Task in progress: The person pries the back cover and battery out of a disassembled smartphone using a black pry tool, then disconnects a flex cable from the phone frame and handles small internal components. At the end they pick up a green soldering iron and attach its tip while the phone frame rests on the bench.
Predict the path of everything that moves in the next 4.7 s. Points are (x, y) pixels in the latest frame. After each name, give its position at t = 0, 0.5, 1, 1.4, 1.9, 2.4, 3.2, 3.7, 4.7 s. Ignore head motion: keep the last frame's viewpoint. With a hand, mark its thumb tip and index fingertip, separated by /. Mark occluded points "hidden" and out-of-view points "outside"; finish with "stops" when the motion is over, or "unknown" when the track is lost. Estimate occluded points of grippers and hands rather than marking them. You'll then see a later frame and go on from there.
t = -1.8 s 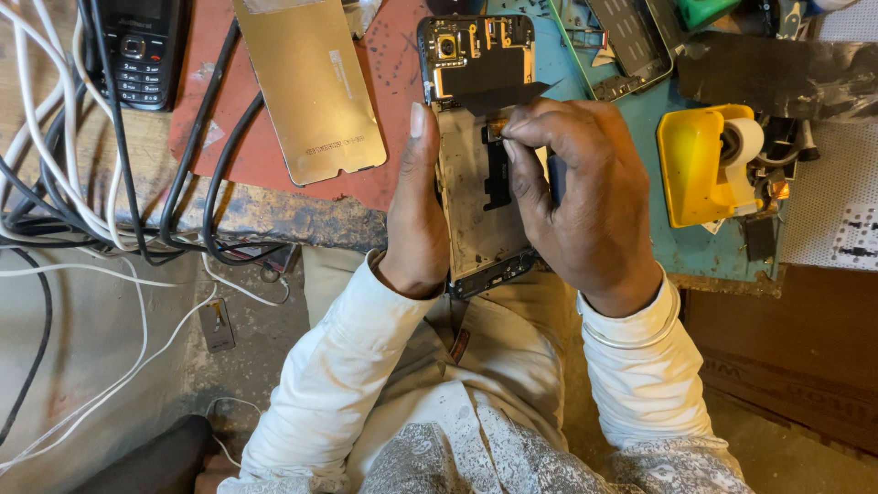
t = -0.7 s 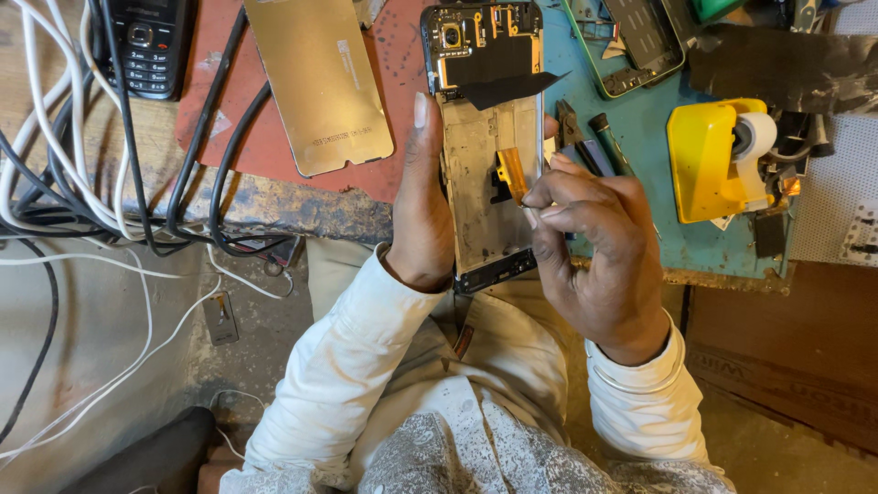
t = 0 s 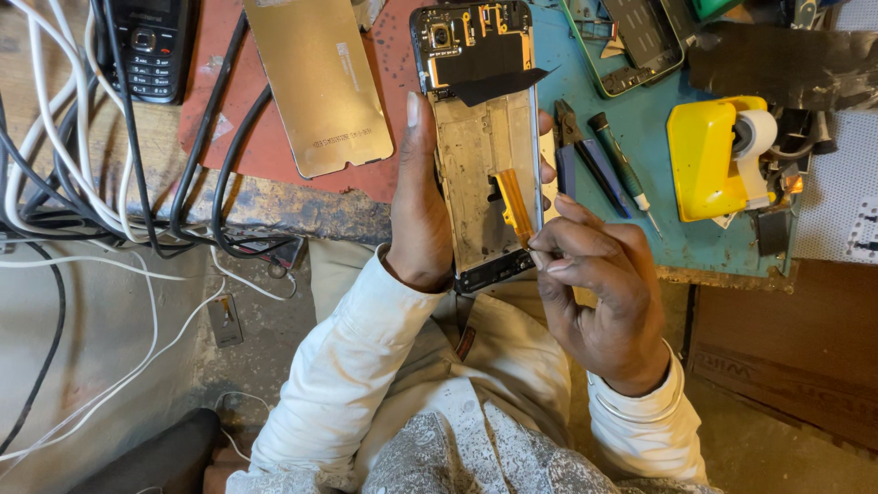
smartphone frame: (483, 145) (481, 147) (455, 134) (484, 151) (472, 164) (462, 170) (430, 93) (546, 95) (555, 109)
black and gold flex cable: (512, 200) (513, 216) (480, 194) (502, 214) (481, 225) (481, 226) (613, 207) (625, 208) (598, 237)
left hand: (399, 106)/(518, 102) (390, 103)/(510, 92) (366, 94)/(497, 83) (365, 98)/(516, 81) (335, 125)/(500, 92) (344, 132)/(502, 120) (368, 42)/(406, 26) (527, 110)/(498, 59) (514, 239)/(520, 224)
right hand: (534, 252)/(564, 256) (537, 281)/(567, 292) (617, 225)/(688, 197) (534, 244)/(556, 186) (562, 243)/(567, 233) (528, 287)/(539, 266) (633, 233)/(637, 237) (642, 233)/(650, 225) (645, 239)/(680, 235)

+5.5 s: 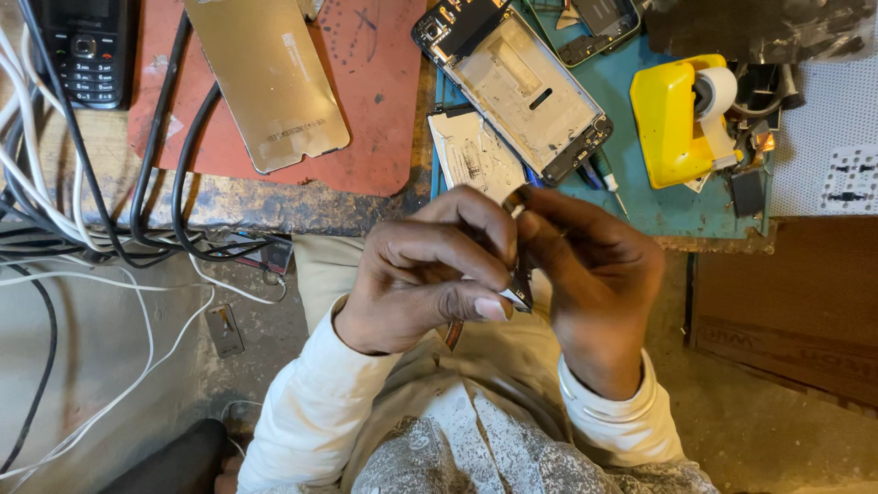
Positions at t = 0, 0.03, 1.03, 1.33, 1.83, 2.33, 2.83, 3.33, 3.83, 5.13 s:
black and gold flex cable: (519, 261) (515, 263) (563, 218) (534, 245) (511, 258) (520, 235) (514, 245) (524, 241) (519, 241) (562, 259)
left hand: (486, 305)/(487, 294) (484, 301)/(485, 290) (483, 283)/(469, 254) (506, 281)/(508, 256) (503, 277)/(507, 257) (488, 284)/(497, 255) (477, 287)/(487, 263) (486, 303)/(496, 272) (509, 292)/(497, 268) (505, 277)/(493, 238)
right hand: (536, 219)/(540, 188) (552, 211)/(555, 184) (625, 197)/(643, 180) (590, 217)/(595, 201) (529, 259)/(559, 225) (500, 291)/(539, 209) (507, 289)/(540, 237) (536, 258)/(559, 223) (535, 261)/(552, 235) (573, 280)/(594, 256)

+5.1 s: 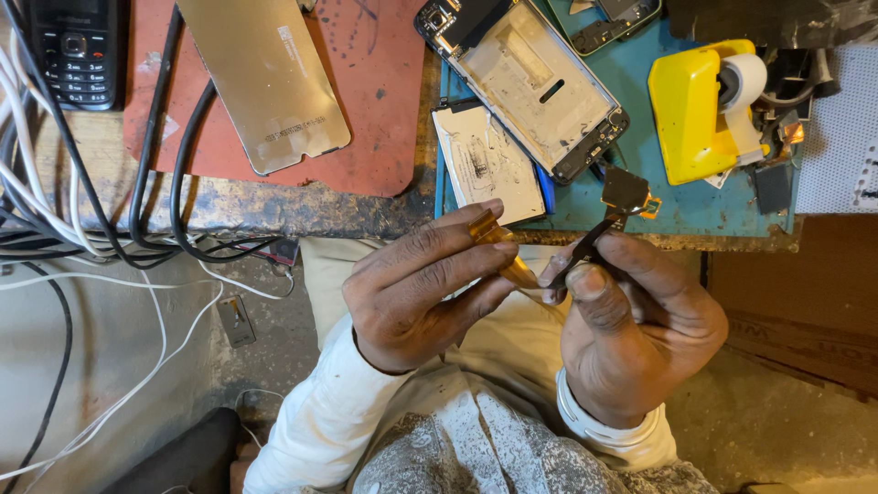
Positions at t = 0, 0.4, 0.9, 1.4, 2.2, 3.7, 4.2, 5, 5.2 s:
black and gold flex cable: (573, 261) (581, 271) (557, 269) (581, 246) (530, 231) (479, 278) (482, 243) (246, 33) (233, 26)
left hand: (513, 279)/(501, 240) (514, 287)/(500, 257) (519, 339)/(487, 308) (506, 341)/(503, 308) (488, 335)/(481, 227) (435, 259)/(447, 250) (464, 290)/(455, 279) (268, 58)/(217, 5) (257, 62)/(209, 4)
right hand: (584, 283)/(607, 258) (595, 290)/(618, 264) (599, 253)/(615, 226) (620, 225)/(624, 199) (554, 225)/(610, 168) (507, 274)/(578, 186) (504, 243)/(570, 152) (508, 246)/(538, 181) (508, 245)/(531, 188)

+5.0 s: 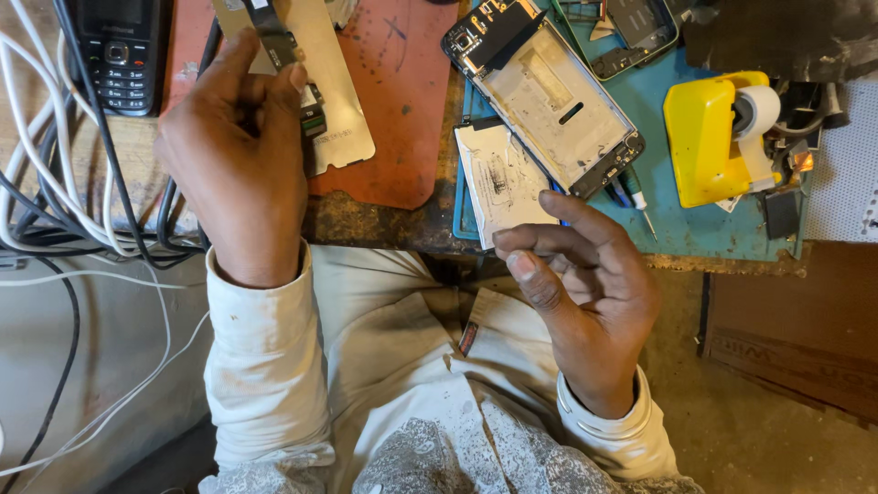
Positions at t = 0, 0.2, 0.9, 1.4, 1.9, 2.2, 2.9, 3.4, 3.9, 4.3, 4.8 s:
smartphone frame: (542, 97) (542, 97) (542, 97) (542, 97) (542, 97) (542, 97) (563, 99) (530, 156) (492, 157) (475, 170) (462, 153)
black and gold flex cable: (279, 48) (268, 40) (262, 26) (279, 27) (285, 49) stops
left hand: (297, 72)/(253, 21) (287, 75)/(246, 20) (275, 46)/(242, 22) (273, 39)/(256, 48) (301, 163)/(291, 173) (389, 308)/(390, 277) (378, 256)/(398, 236) (376, 113)/(470, 74) (377, 127)/(518, 100) (355, 134)/(521, 120) (346, 118)/(503, 100)
right hand: (521, 262)/(553, 200) (522, 260)/(545, 205) (528, 261)/(545, 216) (530, 264)/(548, 222) (596, 257)/(586, 253) (585, 219)/(626, 200) (584, 203)/(655, 133) (661, 228)/(520, 201) (627, 230)/(492, 212) (607, 243)/(482, 222) (609, 229)/(552, 195)

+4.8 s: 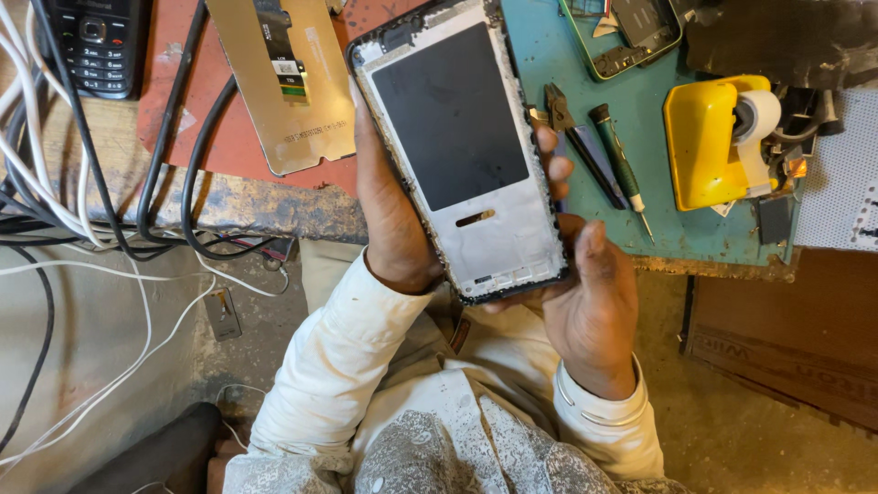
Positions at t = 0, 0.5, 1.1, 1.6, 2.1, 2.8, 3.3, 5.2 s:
smartphone frame: (460, 148) (409, 125) (314, 90) (355, 99) (334, 120) (344, 135) (331, 134) (478, 133)
green screwdriver: (620, 165) (610, 154) (621, 151) (625, 245) (556, 238) (510, 244) (532, 236) (618, 149)
left hand: (340, 108)/(503, 95) (279, 83)/(448, 68) (181, 82)/(357, 55) (227, 78)/(387, 31) (202, 142)/(352, 47) (232, 183)/(328, 69) (204, 181)/(320, 76) outside
right hand: (605, 230)/(548, 193) (609, 194)/(629, 173) (637, 189)/(655, 171) (554, 211)/(570, 190) (509, 200)/(530, 185) (468, 193)/(500, 194) (486, 197)/(520, 173) (586, 155)/(614, 132)

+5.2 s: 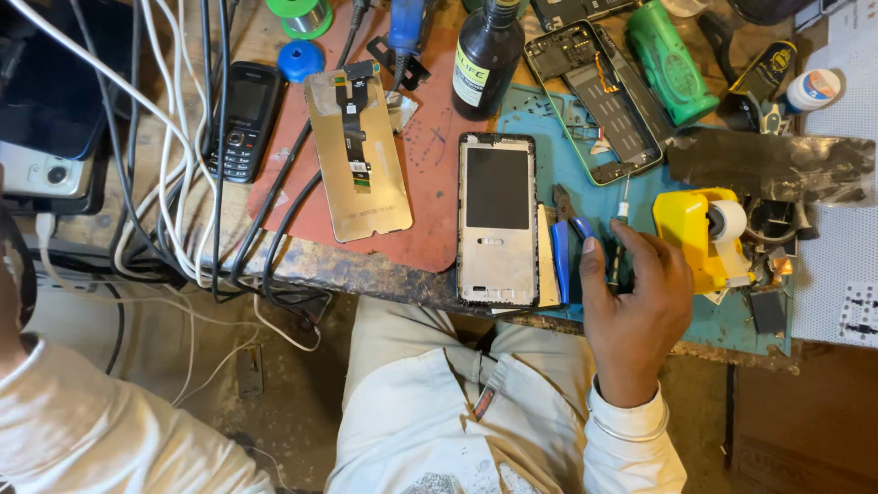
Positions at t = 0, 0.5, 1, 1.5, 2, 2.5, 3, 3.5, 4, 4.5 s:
dark blue smartphone: (58, 85) (58, 85) (58, 85) (72, 66) (69, 50) (63, 22) hidden hidden hidden hidden
white charging cable: (75, 280) (75, 280) (75, 280) (75, 280) (75, 280) (75, 280) (75, 280) (7, 368) (19, 400) (16, 455)
left hand: (42, 165)/(25, 152) (91, 200)/(20, 205) (104, 177)/(42, 163) (134, 109)/(38, 25) (146, 84)/(112, 49) (174, 50)/(127, 37) outside (66, 221)/(40, 214) (41, 215)/(43, 217) outside/(28, 277)
right hand: (592, 244)/(616, 227) (594, 245)/(616, 231) (595, 243)/(616, 231) (592, 243)/(614, 225) (589, 244)/(612, 227) (594, 241)/(616, 225) (600, 243)/(623, 228) (601, 237)/(625, 225) (599, 237)/(624, 224) (251, 423)/(238, 376)

